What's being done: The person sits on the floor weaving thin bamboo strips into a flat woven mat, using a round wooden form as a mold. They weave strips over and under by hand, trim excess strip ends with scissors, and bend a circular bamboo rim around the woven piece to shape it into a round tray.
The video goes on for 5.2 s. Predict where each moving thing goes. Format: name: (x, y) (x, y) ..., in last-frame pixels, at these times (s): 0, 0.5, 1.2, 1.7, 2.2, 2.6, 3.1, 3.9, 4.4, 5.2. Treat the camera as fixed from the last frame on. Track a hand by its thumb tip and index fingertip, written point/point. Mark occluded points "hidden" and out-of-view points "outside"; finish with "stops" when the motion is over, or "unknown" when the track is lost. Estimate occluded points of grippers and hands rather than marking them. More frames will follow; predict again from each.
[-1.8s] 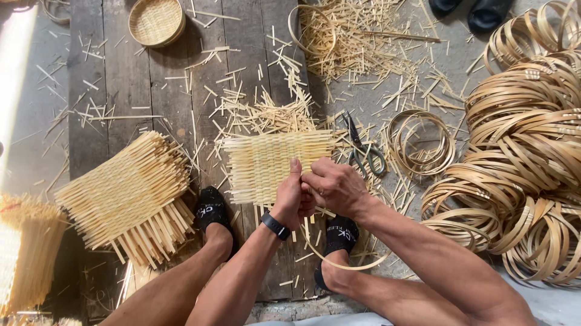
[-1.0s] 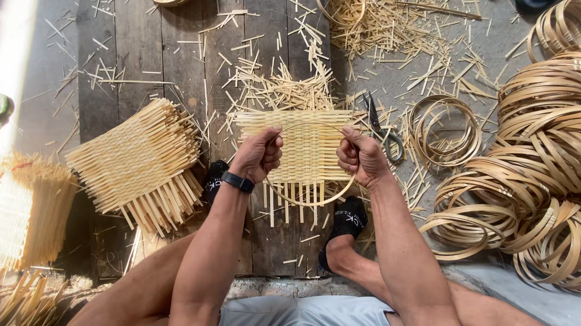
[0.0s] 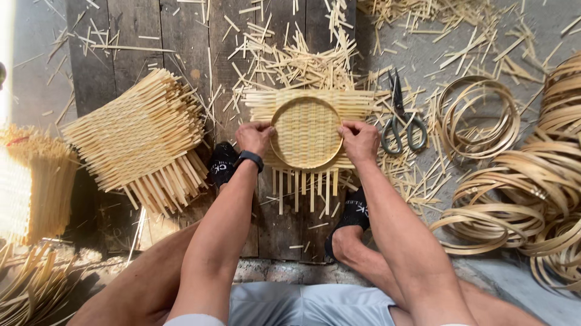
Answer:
thin bamboo rim hoop: (307, 132) (302, 136) (303, 132) (305, 124) (302, 113) (306, 125) (329, 111) hidden hidden hidden
woven bamboo mat: (307, 132) (307, 132) (307, 132) (312, 118) (305, 125) (306, 131) (327, 111) (319, 123) stops
dark metal scissors: (401, 119) (401, 119) (401, 119) (401, 119) (401, 119) (401, 119) (401, 119) (395, 156) (358, 149) (364, 125)
left hand: (272, 126)/(270, 121) (270, 128)/(266, 123) (270, 119)/(267, 114) (300, 87)/(303, 85) (304, 81)/(302, 85) (309, 98)/(299, 88) (322, 115)/(309, 104) (336, 143)/(339, 107) (348, 136)/(317, 100) (333, 146)/(329, 98)
right hand: (340, 126)/(342, 122) (333, 128)/(336, 123) (327, 122)/(335, 115) (276, 143)/(275, 114) (300, 72)/(299, 72) (343, 60)/(335, 60) (424, 151)/(422, 149) (387, 161)/(402, 156) (363, 149)/(383, 146) (370, 117)/(391, 115)

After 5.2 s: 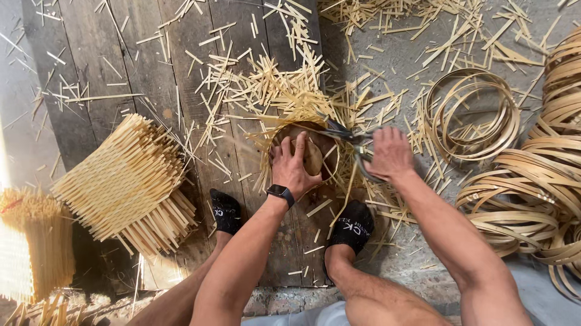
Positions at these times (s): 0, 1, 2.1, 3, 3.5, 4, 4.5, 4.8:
dark metal scissors: (354, 142) (358, 137) (353, 145) (350, 142) (359, 136) (361, 139) (374, 130) (411, 187)
left hand: (317, 179)/(304, 130) (313, 175)/(309, 131) (313, 182)/(320, 142) (318, 178)/(307, 135) (312, 187)/(314, 139) (310, 188)/(315, 145) (302, 196)/(322, 154) (308, 192)/(322, 153)
right hand: (353, 144)/(376, 139) (363, 129)/(375, 128) (366, 136)/(368, 132) (368, 137)/(371, 134) (368, 136)/(374, 134) (369, 139)/(381, 141) (374, 138)/(392, 142) (405, 200)/(411, 194)

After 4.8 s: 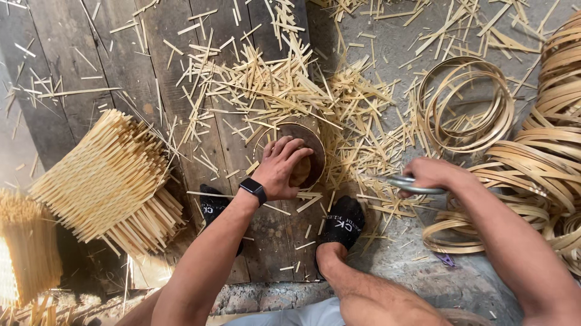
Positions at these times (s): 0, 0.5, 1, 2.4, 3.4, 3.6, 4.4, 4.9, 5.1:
thin bamboo rim hoop: hidden hidden hidden hidden (312, 151) (313, 148) (235, 25) hidden hidden
woven bamboo mat: hidden hidden hidden hidden (311, 153) (311, 149) (235, 25) hidden hidden
round wooden mold: (292, 158) (293, 155) (293, 155) (303, 156) (316, 163) (318, 161) (369, 157) (294, 137) (280, 141)
dark metal scissors: (401, 183) (403, 86) (399, 120) stops
pile of bamboo trimmings: (277, 83) (282, 69) hidden hidden hidden hidden hidden hidden hidden
left hand: (296, 190)/(309, 149) (282, 56)/(242, 59) (289, 111)/(284, 110) (280, 164)/(283, 164) (310, 159)/(304, 142) (313, 159)/(307, 143) (221, 85)/(215, 87) (267, 143)/(259, 131) (183, 161)/(174, 135)
right hand: (395, 196)/(401, 189) (384, 87)/(392, 102) (371, 131)/(389, 113) (325, 167)/(322, 166) (301, 179)/(312, 159) (300, 175)/(311, 156) (382, 169)/(367, 148) (320, 140)/(309, 135) (302, 148)/(300, 147)

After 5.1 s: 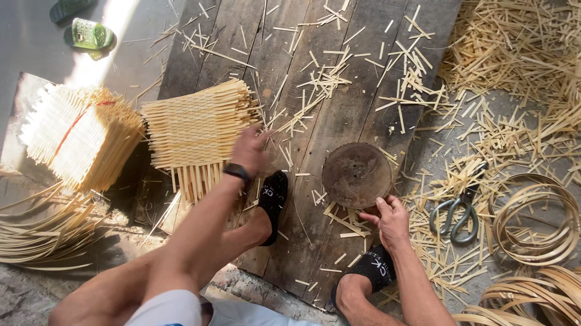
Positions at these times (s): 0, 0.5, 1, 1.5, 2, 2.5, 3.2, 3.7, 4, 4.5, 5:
woven bamboo mat: (200, 129) (200, 124) (359, 179) (354, 182) (354, 184) (346, 181) (346, 182) (349, 190) stops
left hand: (269, 151)/(277, 128) (195, 111)/(203, 117) (391, 235)/(394, 228) (319, 167)/(294, 142) (332, 202)/(358, 187) (328, 214)/(353, 190) (326, 216)/(352, 191) (388, 220)/(395, 196) (438, 271)/(452, 258) (401, 259)/(414, 267) (379, 209)/(360, 250)
right hand: (378, 191)/(373, 190) (381, 206)/(373, 206) (395, 196)/(393, 186) (390, 194)/(394, 188) (388, 197)/(393, 193) (436, 204)/(443, 205) (501, 262)/(506, 264) outside outside (421, 291)/(436, 279) (376, 259)/(381, 255)

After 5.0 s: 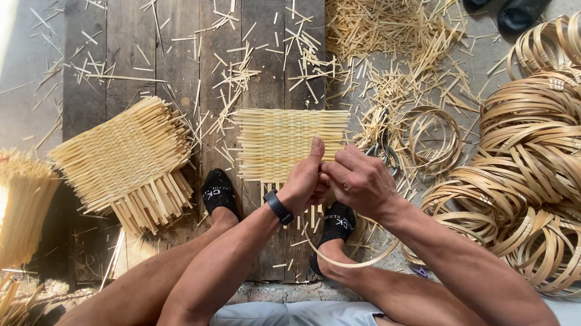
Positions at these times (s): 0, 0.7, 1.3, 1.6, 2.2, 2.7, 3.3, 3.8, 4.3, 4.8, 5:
woven bamboo mat: (290, 147) (290, 147) (290, 147) (290, 147) (290, 147) (290, 147) (290, 147) (299, 128) (291, 137) stops
thin bamboo rim hoop: (351, 222) (315, 134) (308, 170) (294, 148) (292, 151) (290, 151) (292, 150) (296, 144) (291, 140) stops
left hand: (314, 138)/(312, 178) (257, 126)/(271, 131) (264, 126)/(263, 142) (260, 138)/(260, 134) (259, 142)/(259, 139) (259, 142)/(258, 140) (263, 143)/(261, 139) (291, 112)/(291, 109) (291, 113)/(289, 115) (291, 106)/(283, 118) (292, 104)/(284, 115)
right hand: (325, 174)/(327, 169) (372, 128)/(352, 138) (349, 139)/(345, 151) (326, 145)/(329, 140) (320, 143)/(321, 140) (315, 142)/(319, 138) (318, 138)/(322, 135) (265, 163)/(266, 128) (291, 105)/(290, 102) (303, 95)/(303, 110) (302, 101)/(301, 118)

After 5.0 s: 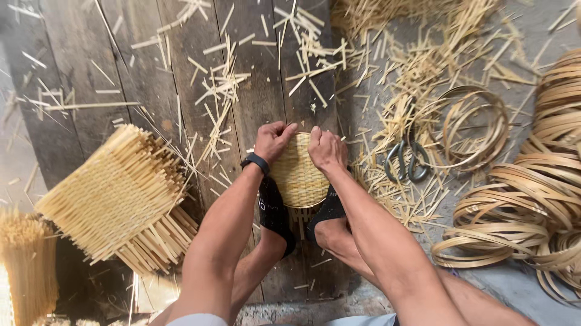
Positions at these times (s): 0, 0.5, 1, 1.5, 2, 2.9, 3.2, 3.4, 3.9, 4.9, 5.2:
round wooden mold: hidden hidden (310, 172) (321, 163) (321, 170) (317, 175) (313, 173) (317, 169) (314, 174) stops
dark metal scissors: (407, 149) (407, 149) (405, 143) (402, 193) (364, 163) (364, 156) (358, 152) (354, 151) (354, 159) (360, 152) (354, 153)
woven bamboo mat: (300, 170) (313, 172) (307, 162) (317, 156) (317, 162) (311, 169) (307, 167) (311, 164) (308, 169) stops
thin bamboo rim hoop: (300, 170) (317, 188) hidden hidden hidden hidden hidden hidden hidden hidden hidden
left hand: (299, 121)/(290, 133) (321, 173)/(307, 147) (318, 215)/(316, 194) (337, 179)/(324, 139) (342, 182)/(321, 146) (321, 198)/(338, 162) (327, 197)/(325, 151) (333, 192)/(327, 152) (322, 199)/(333, 160) (322, 202)/(329, 159) (318, 204)/(334, 165)
right hand: (312, 118)/(312, 134) (480, 162)/(483, 166) (401, 168)/(426, 152) (396, 208)/(409, 210) (383, 180)/(393, 174) (381, 155)/(394, 154) (380, 155)/(383, 159) (380, 154)/(386, 149) (377, 155)/(381, 152) (382, 153)/(387, 156) (369, 155)/(382, 152)

